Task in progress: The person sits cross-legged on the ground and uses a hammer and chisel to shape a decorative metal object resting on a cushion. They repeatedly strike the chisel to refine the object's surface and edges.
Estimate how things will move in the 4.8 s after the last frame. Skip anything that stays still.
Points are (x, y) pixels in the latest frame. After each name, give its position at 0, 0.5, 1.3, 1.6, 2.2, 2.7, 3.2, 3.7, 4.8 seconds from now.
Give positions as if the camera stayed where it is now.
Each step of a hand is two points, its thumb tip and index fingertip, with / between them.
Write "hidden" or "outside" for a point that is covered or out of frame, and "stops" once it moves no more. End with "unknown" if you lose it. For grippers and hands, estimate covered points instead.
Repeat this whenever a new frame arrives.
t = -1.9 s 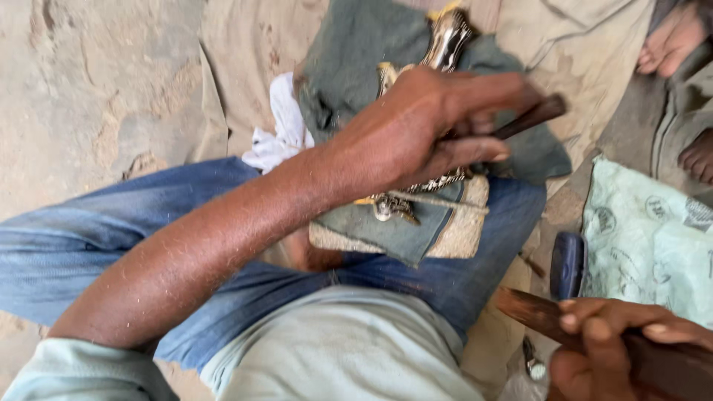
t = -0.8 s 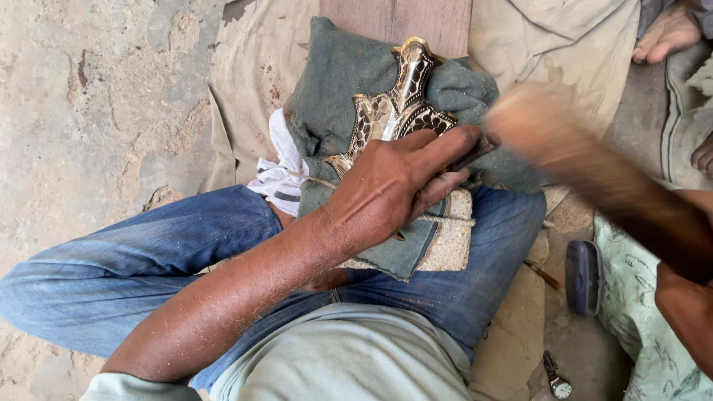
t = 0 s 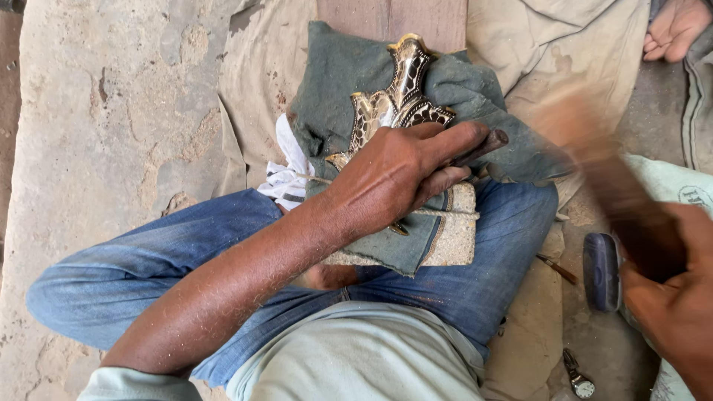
wooden mallet stick: (607, 184) (610, 190) (594, 203) (642, 191) (657, 199) (638, 167) (626, 139) (651, 180) (645, 217)
small metal chisel: (477, 150) (484, 158) (489, 160) (493, 158) (495, 157) (489, 133) (491, 129) (487, 128) (477, 142)
left hand: (468, 177)/(483, 137) (471, 182)/(494, 142) (478, 185)/(506, 141) (476, 186)/(511, 141) (483, 182)/(513, 142) (478, 162)/(501, 109) (478, 158)/(505, 102) (474, 160)/(498, 107) (465, 168)/(483, 126)
right hand: (617, 253)/(638, 219) (612, 257)/(631, 224) (593, 261)/(617, 236) (586, 259)/(613, 234) (590, 259)/(617, 233) (593, 248)/(618, 218) (613, 229)/(620, 189) (609, 208)/(621, 213) (602, 214)/(625, 190)

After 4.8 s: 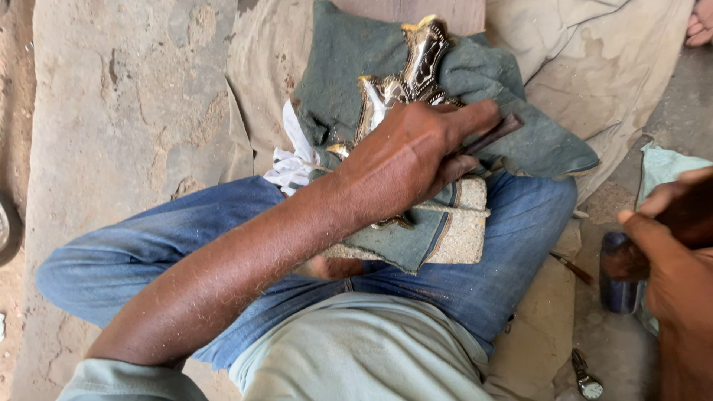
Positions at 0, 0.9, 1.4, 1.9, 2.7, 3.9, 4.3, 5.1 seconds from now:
wooden mallet stick: (674, 223) (625, 255) (633, 251) (660, 220) (603, 259) (513, 252) (505, 250) (603, 162)
small metal chisel: (488, 137) (496, 167) (497, 168) (497, 174) (491, 195) (298, 137) (312, 104) (308, 71)
black and gold patterned metal ornament: (403, 102) (403, 102) (403, 102) (403, 102) (403, 102) (404, 131) (421, 116) (442, 120)
left hand: (473, 165)/(495, 120) (476, 178)/(514, 150) (482, 185)/(515, 150) (474, 189)/(496, 158) (484, 185)/(508, 177) (311, 161)/(308, 131) (325, 125)/(324, 106) (316, 106)/(309, 53)
right hand: (625, 217)/(653, 192) (557, 249)/(591, 232) (573, 255)/(594, 234) (585, 260)/(615, 242) (511, 295)/(537, 292) (484, 261)/(490, 253) (478, 258)/(482, 253) (511, 242)/(561, 174)

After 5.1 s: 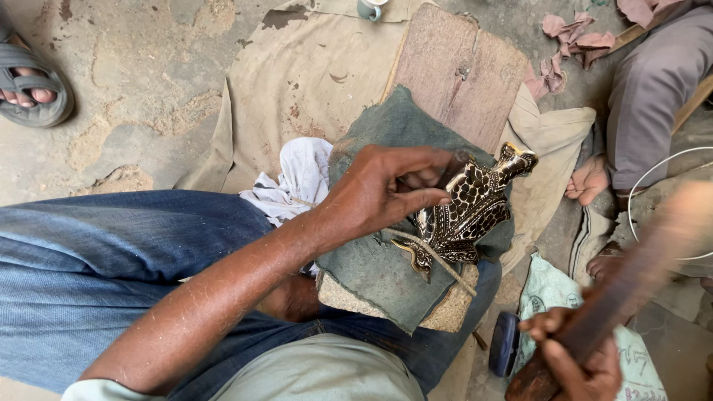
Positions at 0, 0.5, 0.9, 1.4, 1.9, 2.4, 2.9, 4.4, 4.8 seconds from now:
wooden mallet stick: (610, 299) (641, 285) (556, 219) (590, 202) (598, 186) (557, 214) (576, 181) (512, 264) (574, 256)
small metal chisel: (448, 173) (462, 185) (434, 184) (431, 172) (422, 177) (413, 178) (409, 175) (407, 231) (413, 234)
black and gold patterned metal ornament: (468, 209) (468, 209) (468, 209) (468, 209) (468, 209) (468, 209) (468, 209) (460, 220) (468, 227)
left hand: (444, 201)/(454, 160) (448, 209)/(481, 171) (426, 202)/(447, 164) (423, 195)/(442, 154) (418, 199)/(434, 157) (409, 197)/(424, 157) (404, 198)/(415, 158) (439, 253)/(422, 200) (444, 265)/(421, 212)
right hand: (540, 337)/(574, 295) (565, 304)/(597, 278) (551, 277)/(585, 219) (570, 270)/(596, 217) (572, 266)/(595, 204) (575, 251)/(590, 212) (576, 232)/(587, 218) (465, 298)/(482, 282) (508, 272)/(529, 260)

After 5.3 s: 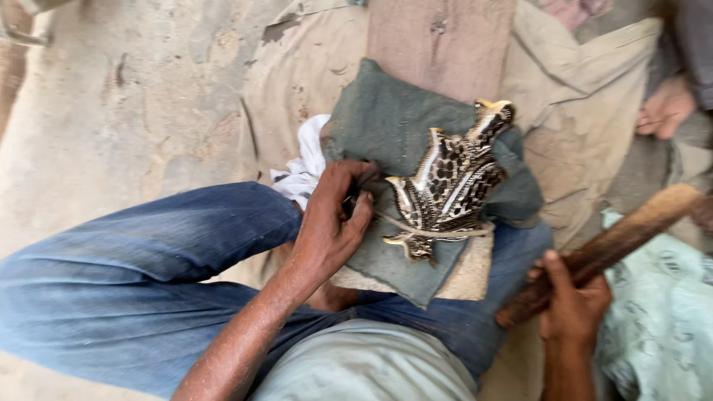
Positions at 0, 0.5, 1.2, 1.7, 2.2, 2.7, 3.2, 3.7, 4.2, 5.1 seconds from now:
wooden mallet stick: (602, 254) (591, 248) (560, 163) (523, 165) (534, 127) (537, 179) (546, 156) (597, 127) (546, 183) (528, 203)
small metal chisel: (362, 187) (394, 165) (390, 179) (397, 171) (398, 166) (398, 175) (403, 168) (405, 170) (399, 176) (397, 186)
left hand: (375, 195)/(376, 168) (399, 191)/(401, 158) (404, 198)/(385, 164) (407, 197)/(394, 160) (406, 196)/(396, 154) (405, 200)/(398, 154) (405, 200)/(402, 158) (404, 200)/(406, 154) (401, 198)/(406, 155) (393, 211)/(397, 176)
right hand: (544, 255)/(560, 254) (524, 287)/(546, 244) (600, 237)/(609, 218) (602, 209)/(588, 167) (603, 195)/(586, 145) (639, 225)/(602, 174) (615, 212)/(604, 171) (620, 226)/(600, 180) (634, 238)/(611, 191) (536, 284)/(565, 245)

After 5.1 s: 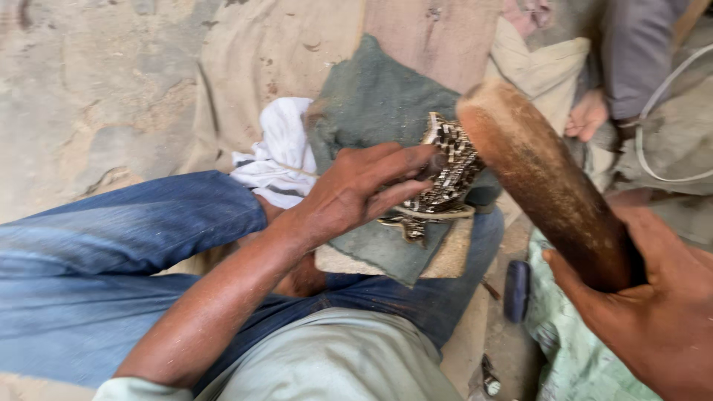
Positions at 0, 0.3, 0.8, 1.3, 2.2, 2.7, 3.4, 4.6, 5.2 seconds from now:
wooden mallet stick: (548, 187) (524, 180) (516, 223) (529, 223) (563, 232) (532, 235) (634, 287) (504, 186) (519, 163)
small metal chisel: (431, 167) (435, 169) (421, 173) (429, 173) (434, 182) (430, 184) (386, 172) (398, 187) (409, 174)
left hand: (423, 192)/(433, 157) (429, 194)/(435, 164) (426, 197)/(440, 163) (419, 197)/(437, 157) (420, 198)/(441, 165) (421, 199)/(448, 167) (410, 194)/(397, 161) (420, 192)/(401, 168) (421, 195)/(405, 165)
right hand: (552, 258)/(582, 224) (566, 262)/(598, 233) (565, 277)/(595, 241) (562, 285)/(591, 262) (551, 292)/(571, 265) (542, 286)/(571, 270) (578, 274)/(594, 262) (614, 234)/(598, 183) (608, 219)/(605, 181)

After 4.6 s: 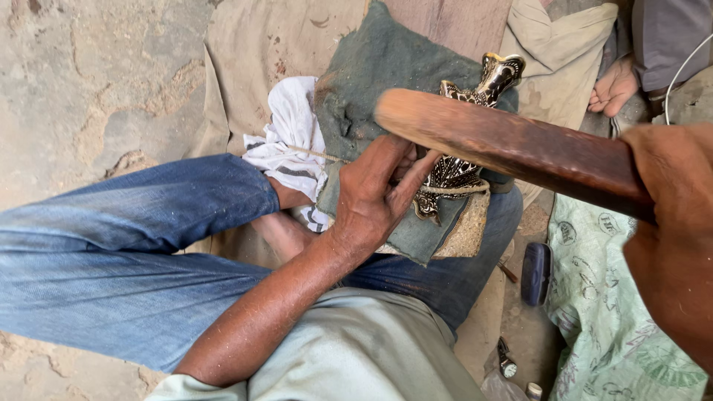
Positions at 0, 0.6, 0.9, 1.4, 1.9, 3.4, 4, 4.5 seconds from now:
wooden mallet stick: (524, 150) (540, 126) (548, 152) (556, 156) (558, 157) (582, 124) (550, 50) (701, 157)
small metal chisel: (410, 156) (422, 141) (422, 151) (428, 149) (430, 149) (410, 130) (401, 132) (430, 113)
left hand: (433, 161)/(413, 135) (434, 163)/(417, 131) (436, 163)/(423, 128) (437, 165)/(427, 133) (436, 168)/(429, 131) (426, 155)/(412, 128) (419, 153)/(402, 130) (433, 149)/(434, 103)
right hand: (645, 198)/(629, 140) (639, 183)/(637, 140) (663, 202)/(646, 143) (660, 211)/(652, 169) (658, 216)/(654, 175) (650, 196)/(654, 166) (642, 142)/(649, 110) (642, 169)/(649, 148)

